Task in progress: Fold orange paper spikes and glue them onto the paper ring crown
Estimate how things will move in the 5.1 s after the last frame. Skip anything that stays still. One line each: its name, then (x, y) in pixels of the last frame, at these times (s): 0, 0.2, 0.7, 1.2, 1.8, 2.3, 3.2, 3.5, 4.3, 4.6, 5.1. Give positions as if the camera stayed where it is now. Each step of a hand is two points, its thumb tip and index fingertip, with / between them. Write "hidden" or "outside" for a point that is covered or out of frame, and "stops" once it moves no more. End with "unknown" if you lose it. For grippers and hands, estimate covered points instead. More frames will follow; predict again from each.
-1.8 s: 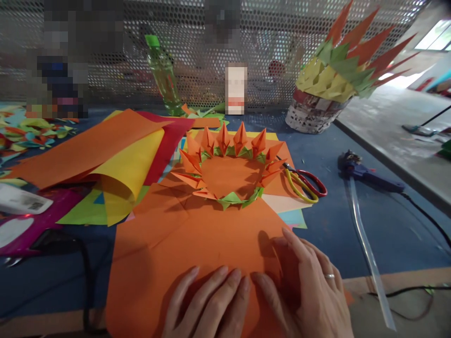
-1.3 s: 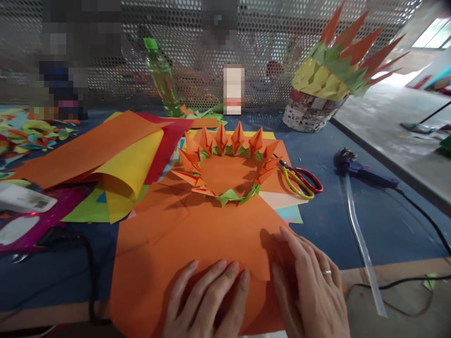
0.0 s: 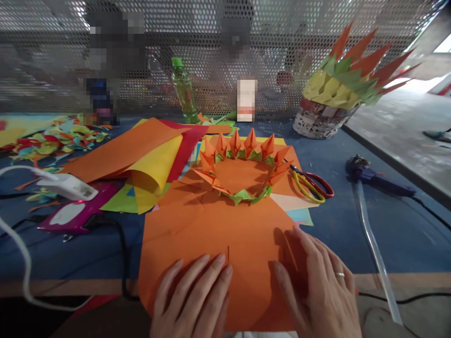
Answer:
small folded orange paper: (256, 255) (256, 255) (246, 260) (240, 260) (249, 265) (252, 257) (249, 243) (249, 242) (252, 240) stops
left hand: (217, 292)/(229, 271) (221, 288)/(231, 271) (221, 287)/(231, 271) (211, 289)/(213, 268) (230, 286)/(246, 274) (239, 282)/(246, 271) (232, 285)/(239, 264) (231, 288)/(241, 270) (237, 290)/(246, 272) stops
right hand: (280, 265)/(294, 232) (288, 265)/(293, 234) (257, 267)/(252, 244) (275, 266)/(259, 268) (278, 274)/(262, 278) (268, 278)/(258, 279) (260, 265)/(266, 267) (260, 264)/(267, 268) (263, 266)/(264, 254) (274, 265)/(268, 252) (269, 265)/(265, 246)

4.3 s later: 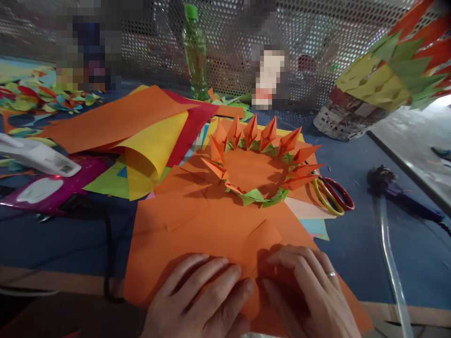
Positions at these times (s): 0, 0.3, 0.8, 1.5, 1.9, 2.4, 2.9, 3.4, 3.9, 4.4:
small folded orange paper: (258, 247) (258, 247) (260, 250) (268, 271) (256, 275) (259, 269) (261, 265) (264, 263) stops
left hand: (239, 305)/(249, 284) (241, 302)/(250, 282) (240, 307)/(250, 285) (232, 311)/(248, 293) (235, 288)/(241, 260) (243, 304)/(253, 280) (250, 306)/(266, 315) (256, 286)/(264, 295) (256, 280)/(262, 294) (250, 274)/(260, 258)
right hand: (268, 278)/(271, 266) (281, 279)/(277, 265) (276, 279)/(275, 258) (287, 292)/(286, 251) (282, 303)/(272, 279) (280, 315)/(267, 306) (281, 308)/(277, 290) (295, 312)/(281, 301) (289, 310)/(280, 299) (285, 300)/(271, 292)

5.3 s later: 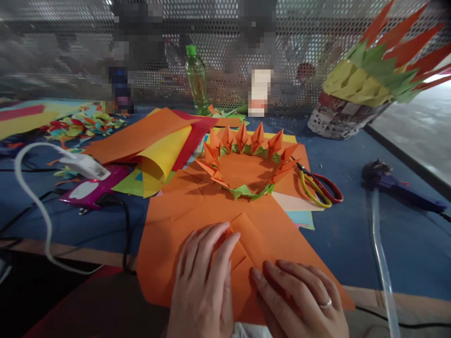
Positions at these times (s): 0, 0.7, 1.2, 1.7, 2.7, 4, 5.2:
small folded orange paper: (247, 246) (247, 242) (252, 242) (256, 247) (253, 243) (254, 244) (257, 257)
left hand: (221, 263)/(235, 235) (241, 286)/(249, 267) (248, 305)/(248, 256) (249, 310)/(245, 266) (231, 288)/(244, 277) (242, 292)/(250, 275) (239, 286)/(237, 275)

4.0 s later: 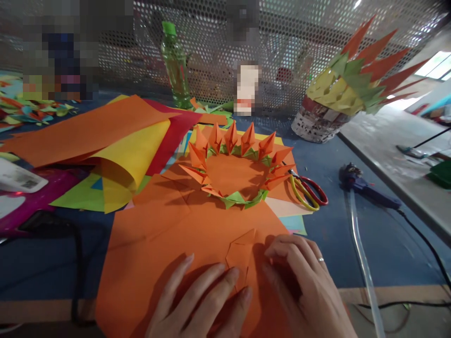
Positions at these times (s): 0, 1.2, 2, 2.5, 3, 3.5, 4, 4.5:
small folded orange paper: (249, 257) (256, 276) (249, 279) (245, 283) (250, 259) (254, 241) (265, 240) (260, 236)
large orange paper sheet: (203, 246) (203, 246) (203, 246) (203, 246) (203, 246) (226, 234) (231, 240) (230, 227)
left hand: (240, 318)/(247, 295) (239, 317)/(235, 301) (221, 285)/(232, 268) (211, 279)/(235, 254) (240, 290)/(235, 248) (259, 260)/(241, 238) (232, 304)/(243, 264) (243, 291)/(246, 251)
right hand: (268, 263)/(269, 258) (298, 288)/(274, 255) (284, 291)/(270, 292) (272, 302)/(260, 305) (285, 281)/(273, 274) (282, 272)/(272, 266) (289, 259)/(279, 253) (292, 251)/(280, 242)

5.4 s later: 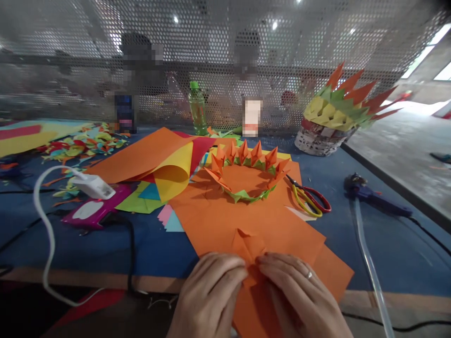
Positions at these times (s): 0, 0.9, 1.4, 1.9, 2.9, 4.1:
left hand: (231, 277)/(250, 276) (244, 260)/(246, 271) (243, 260)/(246, 270) (243, 262)/(247, 272) (243, 269)/(248, 261) (242, 269)/(252, 275)
right hand: (279, 283)/(262, 270) (277, 287)/(262, 279) (278, 288)/(263, 286) (268, 282)/(258, 277) (267, 278)/(258, 276) (280, 287)/(265, 278)

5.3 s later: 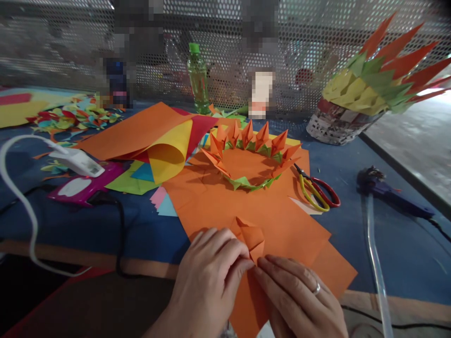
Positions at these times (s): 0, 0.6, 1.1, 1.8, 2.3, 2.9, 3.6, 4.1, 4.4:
left hand: (245, 253)/(246, 264) (244, 253)/(246, 261) (229, 242)/(223, 214) (247, 293)/(252, 266) (242, 305)/(248, 273) (240, 311)/(251, 288) (240, 308)/(250, 282) (240, 306)/(249, 286) (242, 311)/(251, 285)
right hand: (275, 289)/(257, 274) (272, 284)/(255, 273) (271, 285)/(257, 274) (276, 285)/(258, 274) (268, 263)/(255, 261) (262, 258)/(261, 267) (262, 258)/(262, 267) stops

